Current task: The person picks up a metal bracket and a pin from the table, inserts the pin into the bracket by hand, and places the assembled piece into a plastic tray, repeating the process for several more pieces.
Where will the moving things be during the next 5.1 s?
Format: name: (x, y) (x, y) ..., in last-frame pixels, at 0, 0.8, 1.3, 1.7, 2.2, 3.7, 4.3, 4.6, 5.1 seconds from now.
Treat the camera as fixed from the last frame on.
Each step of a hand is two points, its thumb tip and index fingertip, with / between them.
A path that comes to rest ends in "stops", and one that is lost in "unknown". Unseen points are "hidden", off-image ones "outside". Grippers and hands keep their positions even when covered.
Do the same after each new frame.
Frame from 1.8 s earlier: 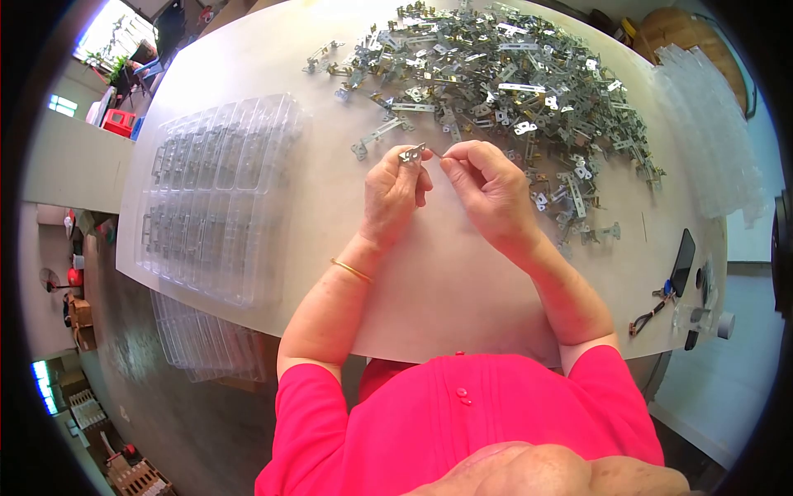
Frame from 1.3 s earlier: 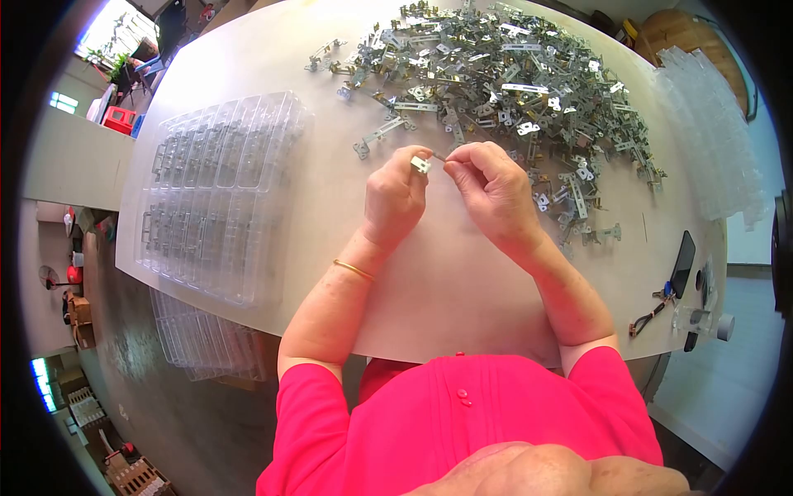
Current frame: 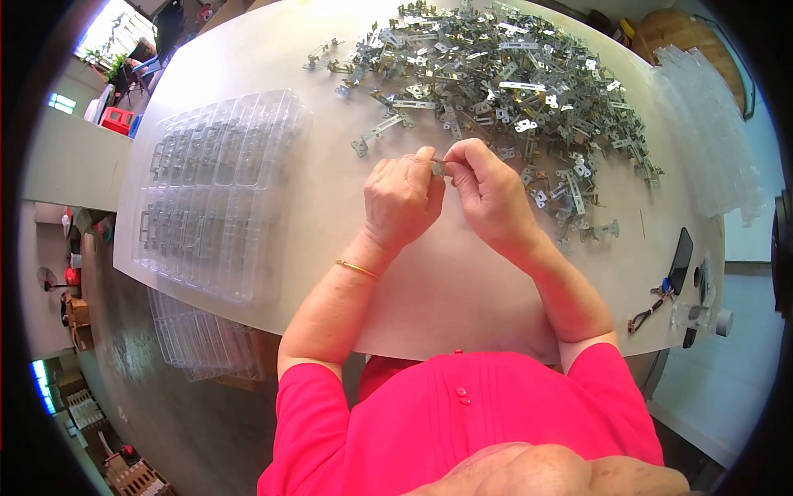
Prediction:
thin metal pin: (439, 161) (461, 137) (448, 155) (440, 165) (464, 142) (378, 252) (378, 252) (378, 252) (381, 268)
slotted metal bracket: (437, 170) (437, 156) (436, 150) (442, 149) (446, 170) (202, 198) (215, 225) (215, 225) hidden
left hand: (431, 173)/(433, 149) (438, 169)/(444, 143) (439, 172)/(440, 136) (437, 170)/(439, 131) (447, 185)/(450, 151) (203, 219)/(200, 211) (212, 240)/(209, 237) (212, 235)/(205, 232) (371, 150)/(362, 137)
right hand: (451, 166)/(453, 161) (477, 144)/(478, 137) (460, 163)/(463, 160) (454, 173)/(461, 171) (475, 144)/(478, 144) (392, 251)/(393, 246) (393, 250)/(393, 245) (394, 252)/(394, 247) (397, 268)/(401, 260)

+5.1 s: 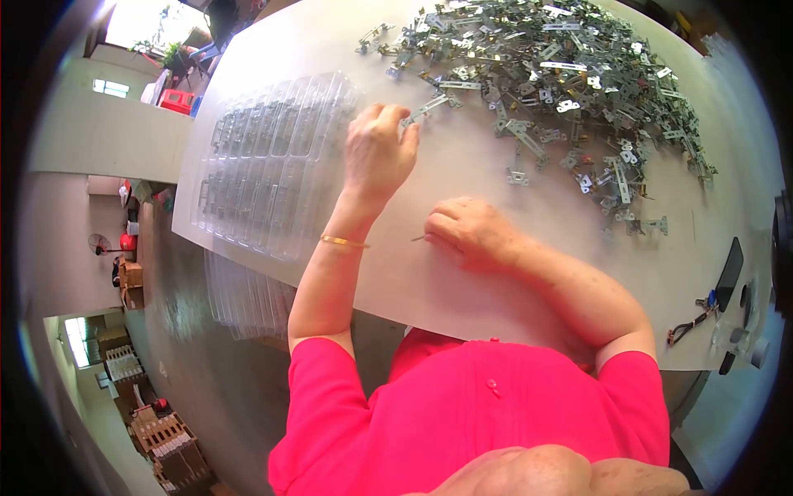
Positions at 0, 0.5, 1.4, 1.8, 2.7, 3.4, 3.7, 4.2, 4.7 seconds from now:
thin metal pin: (419, 238) (425, 245) (492, 3) (486, 16) (485, 30) (482, 19) (483, 19) (504, 27) (495, 35)
slotted metal bracket: (429, 108) (444, 105) (461, 47) (462, 51) (470, 45) (431, 36) (435, 30) (467, 42) (480, 49)
left hand: (413, 126)/(405, 114) (441, 111)/(434, 105) (452, 39)/(466, 50) (456, 39)/(467, 51) (469, 45)/(466, 44) (418, 22)/(435, 35) (429, 25)/(442, 38) (456, 40)/(456, 41) (463, 46)/(462, 48)
right hand: (434, 240)/(438, 232) (439, 247)/(442, 242) (520, 20)/(526, 18) (509, 28)/(518, 28) (503, 38)/(502, 31) (499, 30)/(501, 24) (502, 31)/(503, 26) (510, 34)/(507, 20) (515, 37)/(491, 34)

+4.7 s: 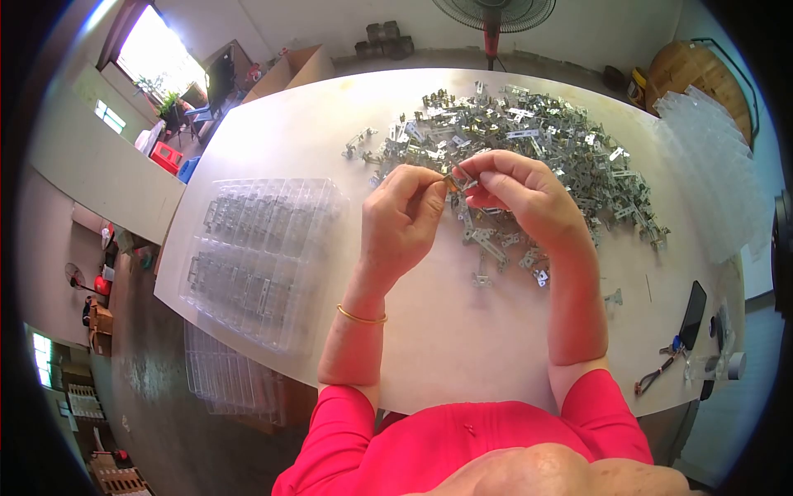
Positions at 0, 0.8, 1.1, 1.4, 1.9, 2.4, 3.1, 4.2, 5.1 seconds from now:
thin metal pin: (465, 172) (453, 179) (502, 129) (465, 151) (440, 177) (466, 180) (459, 154) (450, 174) (451, 171)
slotted metal bracket: (452, 184) (437, 204) (450, 149) (427, 159) (426, 176) (431, 179) (437, 179) stops
left hand: (439, 183)/(438, 184) (430, 177)/(445, 196) (385, 161)/(417, 137) (402, 161)/(426, 147) (431, 173)/(440, 180) (431, 179)/(431, 174) (437, 178)/(444, 182) (431, 181)/(435, 173) (434, 184)/(438, 169)
right hand: (481, 175)/(462, 171) (464, 190)/(468, 188) (502, 139)/(494, 141) (471, 155)/(468, 159) (453, 189)/(452, 190) (452, 189)/(457, 182) (464, 166)/(467, 162) (462, 178)/(464, 172) (461, 181)/(462, 178)

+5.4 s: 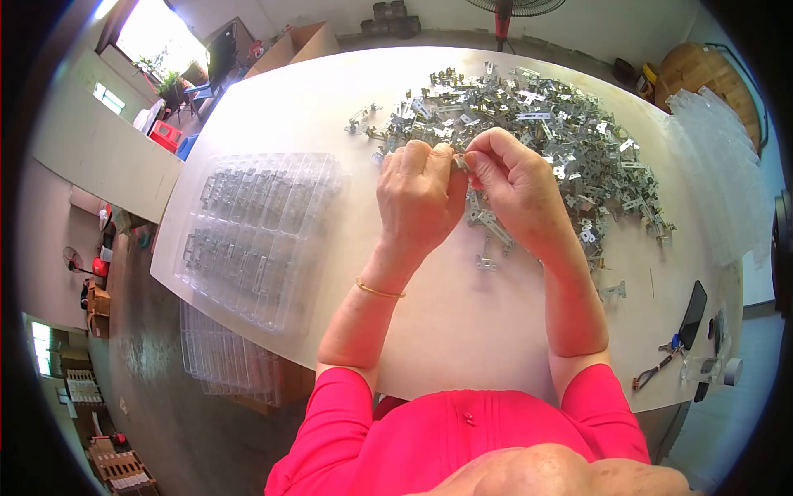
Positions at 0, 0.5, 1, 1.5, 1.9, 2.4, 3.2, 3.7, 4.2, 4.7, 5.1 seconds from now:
thin metal pin: (462, 154) (452, 150) (490, 125) (488, 119) (461, 147) (459, 156) (509, 114) (512, 126) (502, 177) (488, 188) (652, 145)
slotted metal bracket: (460, 162) (445, 149) (460, 148) (459, 168) (453, 136) (456, 139) (492, 149) (407, 155) hidden hidden hidden
left hand: (452, 160)/(452, 151) (448, 158)/(444, 139) (442, 168)/(446, 129) (448, 170)/(468, 152) (444, 155)/(447, 127) (451, 162)/(452, 127) (480, 179)/(471, 157) (411, 153)/(407, 144) (272, 192)/(269, 193) (287, 190)/(279, 192) (428, 229)/(416, 218)
right hand: (471, 157)/(474, 157) (464, 156)/(467, 156) (494, 133)/(493, 137) (501, 123)/(500, 121) (478, 159)/(482, 160) (469, 163)/(480, 168) (517, 129)/(510, 117) (524, 143)/(517, 129) (522, 189)/(513, 178) (510, 197)/(504, 186) (640, 162)/(640, 141)

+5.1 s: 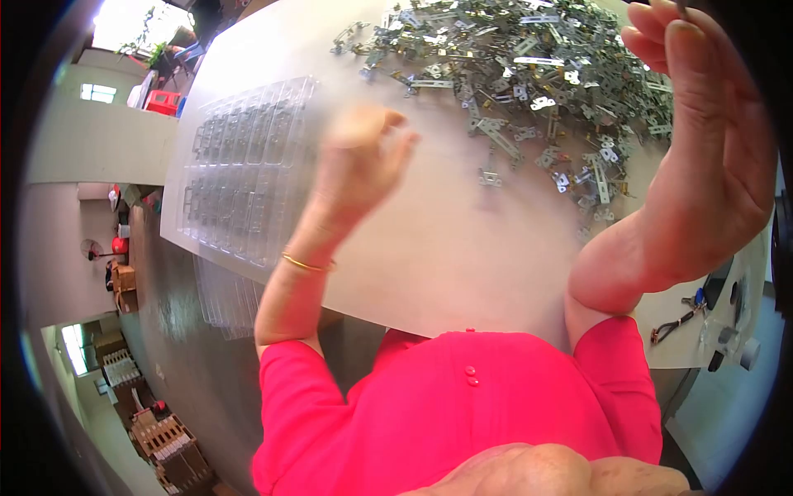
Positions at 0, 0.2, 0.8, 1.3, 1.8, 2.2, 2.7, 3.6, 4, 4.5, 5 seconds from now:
thin metal pin: (682, 10) (659, 3) outside outside (456, 24) (469, 21) (471, 30) (454, 23) (460, 24) (480, 24) (487, 39)
slotted metal bracket: (499, 138) (499, 138) (517, 132) (450, 77) (440, 57) (440, 48) (462, 52) (419, 46) (426, 41) (452, 49) (462, 52)
left hand: (411, 139)/(397, 128) (484, 153)/(491, 141) (499, 144)/(511, 140) (444, 44)/(464, 49) (419, 37)/(437, 49) (429, 35)/(433, 52) (457, 51)/(447, 59) (392, 29)/(408, 44) (405, 31)/(416, 48) (436, 43)/(432, 52) (445, 54)/(435, 63)
right hand: (669, 30)/(663, 3) (719, 78)/(717, 52) (720, 93)/(719, 72) (576, 8)/(580, 8) (484, 31)/(489, 33) (493, 31)/(501, 35) (482, 39)/(485, 25) (479, 32)/(486, 32) (483, 29)/(493, 31) (492, 32)/(482, 24) (501, 33)/(479, 40)

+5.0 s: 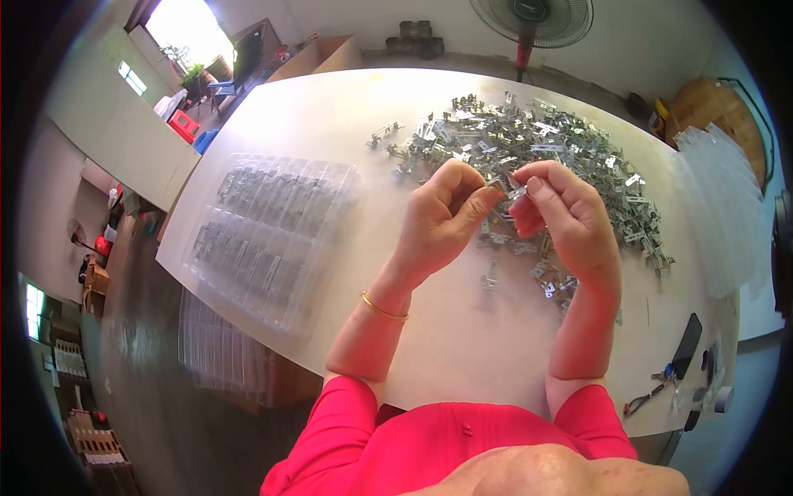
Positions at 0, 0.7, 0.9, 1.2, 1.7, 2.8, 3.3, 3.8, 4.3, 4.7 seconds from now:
thin metal pin: (523, 185) (519, 190) (500, 200) (517, 181) (523, 162) (495, 171) (491, 176) (512, 162) (496, 167) (496, 168)
slotted metal bracket: (498, 186) (495, 196) (492, 196) (484, 190) (478, 170) (475, 198) (485, 186) (460, 197) (461, 201) (464, 203)
left hand: (494, 193)/(484, 196) (494, 186)/(484, 196) (490, 185)/(483, 202) (439, 152)/(496, 187) (469, 175)/(487, 154) (482, 180)/(490, 196) (497, 196)/(496, 201) (471, 174)/(480, 188) (470, 178)/(483, 195) (472, 181)/(484, 196)
right hand: (533, 183)/(517, 184) (525, 198)/(530, 194) (507, 205)/(512, 202) (530, 182)/(529, 181) (530, 165)/(522, 163) (512, 182)/(516, 182) (510, 190)/(512, 179) (521, 176)/(524, 168) (514, 180)/(512, 173) (515, 181)/(515, 174)

